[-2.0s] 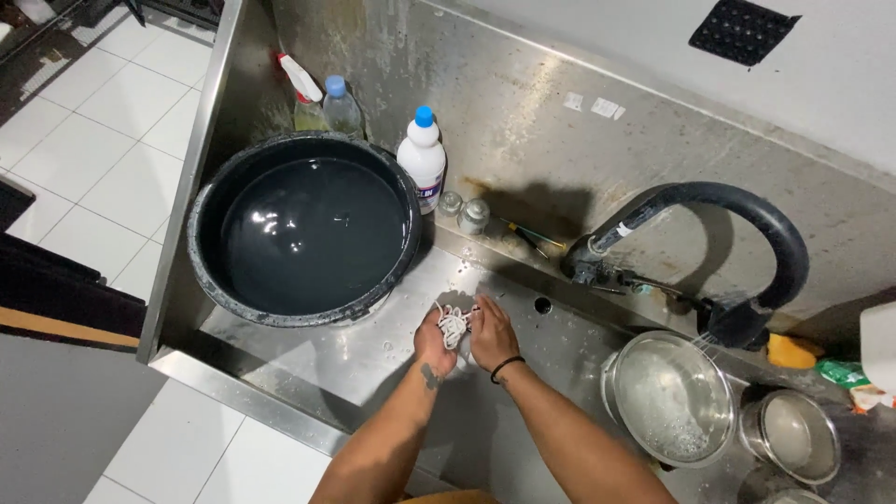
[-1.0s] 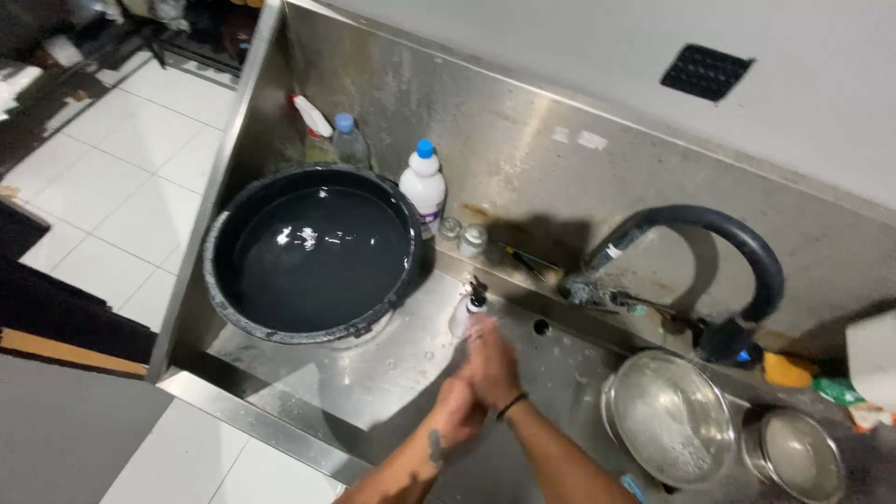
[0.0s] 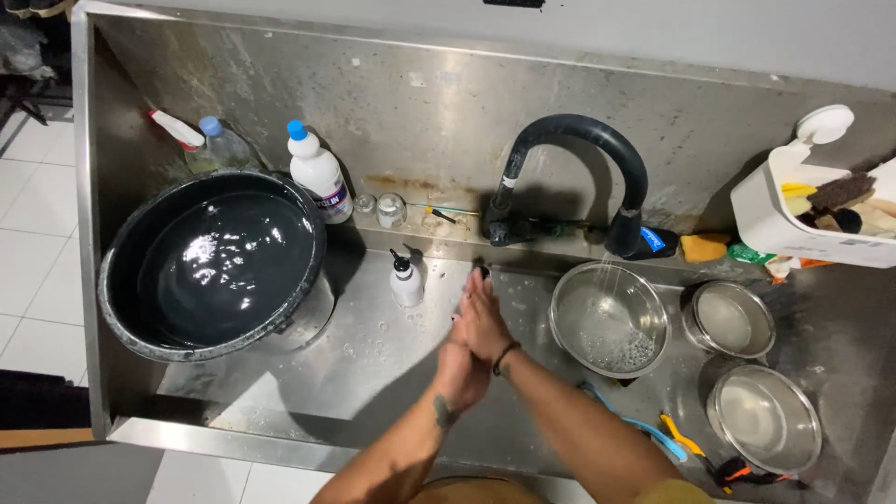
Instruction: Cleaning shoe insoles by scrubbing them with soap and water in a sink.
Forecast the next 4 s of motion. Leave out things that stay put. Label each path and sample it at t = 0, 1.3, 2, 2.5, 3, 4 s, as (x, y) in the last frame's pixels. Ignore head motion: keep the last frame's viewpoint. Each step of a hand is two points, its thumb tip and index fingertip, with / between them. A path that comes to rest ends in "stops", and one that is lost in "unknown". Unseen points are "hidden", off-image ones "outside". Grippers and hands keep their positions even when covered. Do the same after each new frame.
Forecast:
bunch of white shoelaces: hidden hidden (476, 326) (499, 321) (504, 318) hidden
left hand: (474, 305)/(469, 284) (481, 322)/(495, 300) (453, 301)/(474, 309) (487, 293)/(503, 299) (497, 297)/(510, 300) (494, 338)/(510, 343)
right hand: (452, 319)/(451, 284) (457, 305)/(465, 275) (506, 335)/(488, 306) (533, 291)/(525, 298) (542, 291)/(537, 296) (492, 304)/(495, 293)

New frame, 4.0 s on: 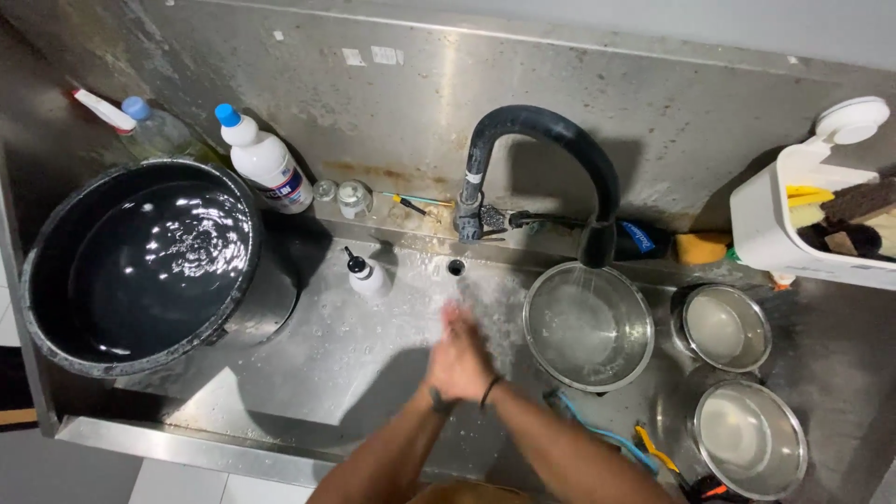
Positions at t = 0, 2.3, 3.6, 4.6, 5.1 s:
left hand: (468, 341)/(483, 347) (445, 311)/(475, 296) (456, 306)/(469, 312) (429, 285)/(448, 290) unknown
right hand: (463, 308)/(469, 296) (458, 319)/(449, 311) (574, 296)/(575, 297) (384, 282)/(375, 266) unknown

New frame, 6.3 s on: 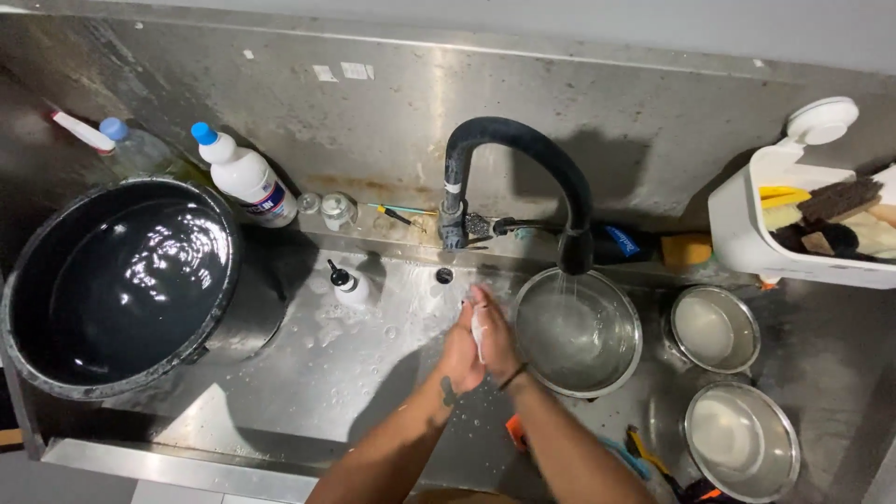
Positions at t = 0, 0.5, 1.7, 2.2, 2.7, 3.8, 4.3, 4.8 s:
bunch of white shoelaces: (477, 330) hidden (441, 357) (454, 338) hidden (414, 315) (384, 308) (460, 343)
left hand: (461, 298)/(493, 296) (440, 326)/(470, 323) (432, 316)/(442, 331) (453, 315)/(466, 319) (442, 315)/(460, 323) (391, 285)/(415, 296) (382, 308)/(386, 303) (424, 330)/(435, 305)
right hand: (475, 317)/(472, 300) (426, 334)/(435, 309) (519, 315)/(516, 322) (505, 313)/(502, 314) (429, 321)/(428, 292) (428, 300)/(411, 272) (452, 318)/(438, 314) (468, 296)/(461, 312)

